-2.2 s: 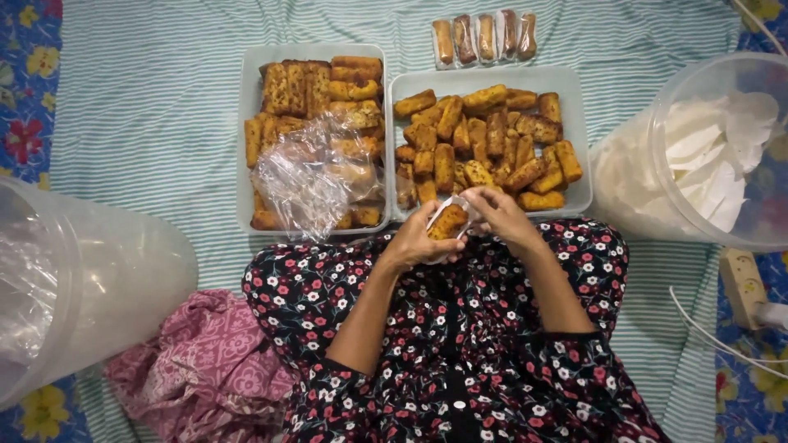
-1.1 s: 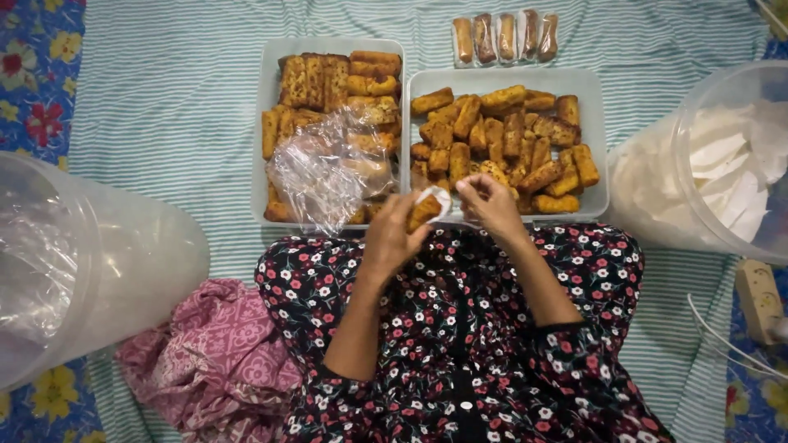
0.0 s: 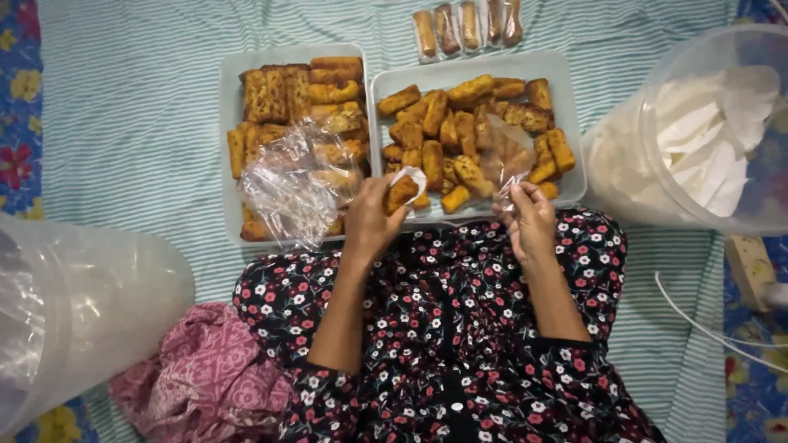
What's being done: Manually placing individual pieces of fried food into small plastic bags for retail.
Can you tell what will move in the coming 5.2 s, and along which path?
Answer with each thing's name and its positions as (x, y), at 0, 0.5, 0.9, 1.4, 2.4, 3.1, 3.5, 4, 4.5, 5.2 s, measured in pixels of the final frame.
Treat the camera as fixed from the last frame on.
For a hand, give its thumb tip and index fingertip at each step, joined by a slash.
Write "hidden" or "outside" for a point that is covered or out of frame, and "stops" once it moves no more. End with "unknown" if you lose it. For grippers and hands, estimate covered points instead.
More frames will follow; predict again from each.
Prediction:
fried food piece in white paper liner: (401, 193) (449, 182) (449, 189) (433, 193) stops
small clear plastic bag: (506, 160) (531, 160) (525, 157) (445, 190) (435, 222) (425, 228) (425, 228) (423, 228) (430, 236) (434, 212)
left hand: (408, 214)/(399, 180) (445, 198)/(444, 173) (443, 208)/(442, 180) (421, 162)/(408, 137) (415, 202)/(414, 206) (437, 241)/(419, 241) (428, 230)/(420, 233) (409, 207)/(420, 223) (418, 225)/(422, 216) (408, 206)/(411, 177)
right hand: (514, 186)/(516, 186) (533, 188)/(535, 189) (526, 183)/(528, 185) (476, 214)/(479, 210) (470, 223)/(469, 216) (434, 230)/(426, 221) (438, 228)/(435, 221) (442, 224)/(432, 214) (439, 222)/(434, 219) (400, 298)/(401, 276)

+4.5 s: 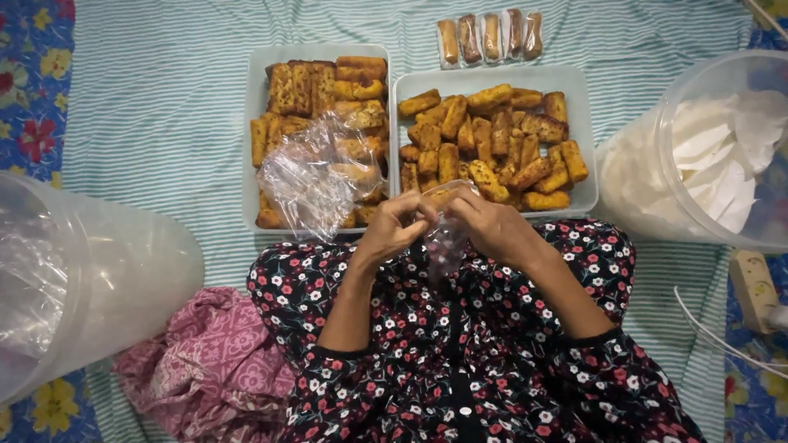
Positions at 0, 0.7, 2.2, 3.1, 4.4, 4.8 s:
fried food piece in white paper liner: (446, 193) (446, 193) (456, 193) (454, 195) (485, 238) (489, 235)
small clear plastic bag: (446, 234) (452, 210) (552, 210) (548, 204) (559, 204) (564, 219)
left hand: (434, 222)/(439, 214) (427, 203)/(432, 175) (457, 212)/(445, 177) (447, 217)/(451, 189) (477, 257)/(476, 234) (484, 252)/(481, 226)
right hand: (456, 220)/(450, 217) (412, 293)/(414, 272) (564, 198)/(551, 186) (563, 190)/(546, 178) (532, 211)/(510, 182) (546, 217)/(513, 186)

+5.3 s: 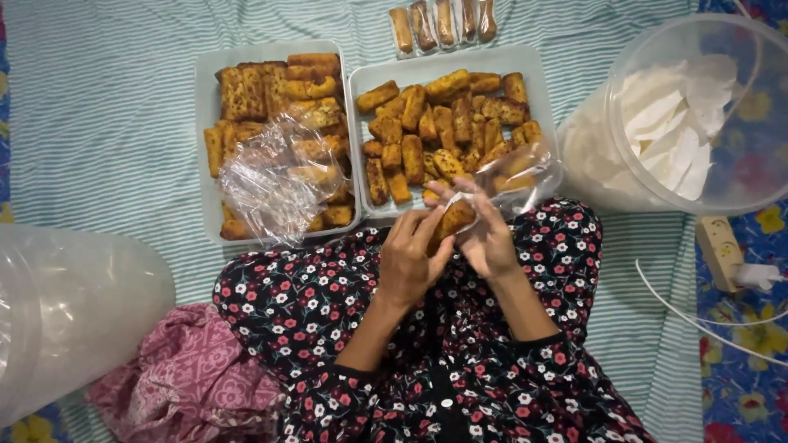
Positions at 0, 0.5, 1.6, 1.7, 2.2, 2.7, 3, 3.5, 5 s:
fried food piece in white paper liner: (452, 220) (450, 219) (456, 218) (457, 219) (468, 200) (469, 190) (461, 182) (457, 198) (466, 181)
small clear plastic bag: (512, 180) (498, 176) (488, 193) (489, 190) (480, 187) (475, 184) (466, 182) (459, 202) (465, 202)
left hand: (449, 237)/(442, 213) (455, 229)/(446, 213) (442, 250)/(434, 228) (443, 249)/(435, 229) (449, 234)/(443, 219) (442, 216)/(434, 203) (441, 210)/(435, 211) (441, 235)/(432, 239) (451, 256)/(440, 260)
right hand: (482, 197)/(456, 177) (468, 201)/(451, 186) (476, 192)/(472, 173) (470, 195)/(467, 176) (448, 212)/(443, 196) (435, 221)/(435, 201) (430, 223)/(437, 194) (480, 212)/(453, 182) (458, 203)/(453, 193)

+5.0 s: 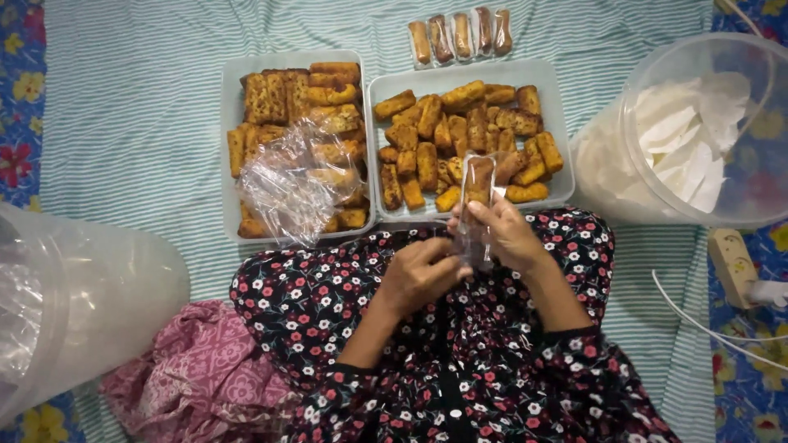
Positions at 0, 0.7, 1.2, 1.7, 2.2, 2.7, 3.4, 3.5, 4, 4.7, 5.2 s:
fried food piece in white paper liner: (479, 187) (444, 239) (440, 231) (445, 230) (444, 232) (443, 237) (454, 233) (454, 235) (447, 227) (434, 203) (435, 202)
small clear plastic bag: (478, 207) (463, 246) (450, 234) (450, 232) (447, 232) (447, 236) (459, 234) (459, 236) (457, 228) (447, 196) (445, 182)
left hand: (462, 259)/(452, 263) (433, 222)/(433, 216) (425, 209)/(422, 213) (430, 211)/(426, 212) (425, 213)/(414, 218) (416, 221)/(413, 208) (446, 262)/(442, 214) (445, 257)/(442, 218) (438, 247)/(436, 213) (435, 221)/(417, 194) (442, 227)/(424, 214)
right hand: (471, 207)/(466, 198) (455, 256)/(438, 242) (456, 230)/(460, 233) (457, 214)/(463, 228) (461, 220)/(472, 232) (459, 228)/(475, 233) (469, 220)/(481, 222) (468, 220)/(482, 224) (477, 211)/(503, 233) (430, 204)/(415, 197) (438, 192)/(425, 196)

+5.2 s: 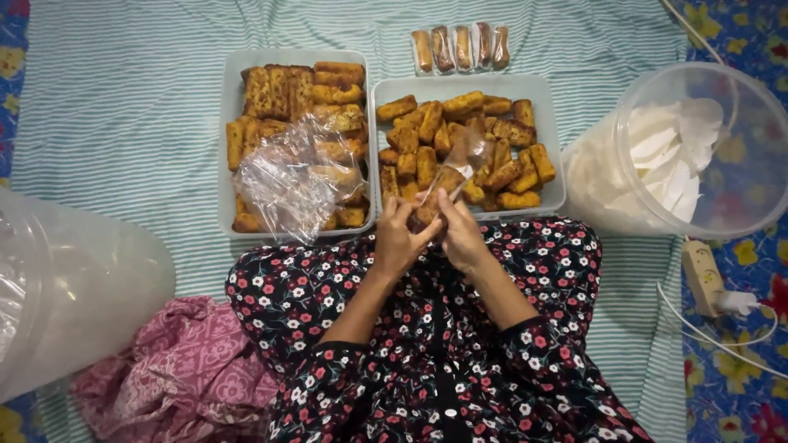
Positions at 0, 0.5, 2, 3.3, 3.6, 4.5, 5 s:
fried food piece in white paper liner: (436, 198) (448, 223) (451, 223) (433, 209) (434, 205) (453, 118) (401, 53)
small clear plastic bag: (447, 180) (443, 209) (450, 221) (433, 206) (434, 203) (453, 115) (401, 51)
left hand: (441, 223)/(424, 210) (416, 199)/(414, 192) (429, 208)/(449, 189) (431, 206)/(432, 193) (431, 204)/(425, 193) (427, 195)/(424, 190) (426, 193)/(430, 191)
right hand: (441, 188)/(427, 192) (437, 232)/(438, 227) (433, 250)/(442, 212) (433, 200)/(424, 197) (437, 198)/(431, 196) (458, 115)/(459, 114) (402, 47)/(414, 57)

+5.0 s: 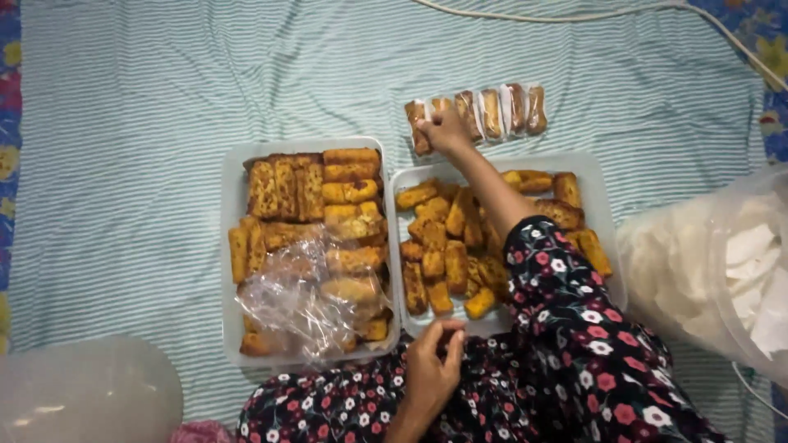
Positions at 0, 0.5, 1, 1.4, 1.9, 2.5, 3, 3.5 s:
left hand: (460, 333)/(464, 327) (455, 330)/(458, 327) (453, 329)/(458, 325) (459, 331)/(458, 326) (457, 336)/(450, 311) outside outside (251, 284)/(237, 277)
right hand: (420, 122)/(434, 134) (418, 127)/(429, 120) (420, 150)/(409, 138) (413, 146)/(412, 122) (477, 292)/(473, 281) (530, 335)/(527, 330) (526, 330)/(524, 328) (525, 327)/(522, 324)

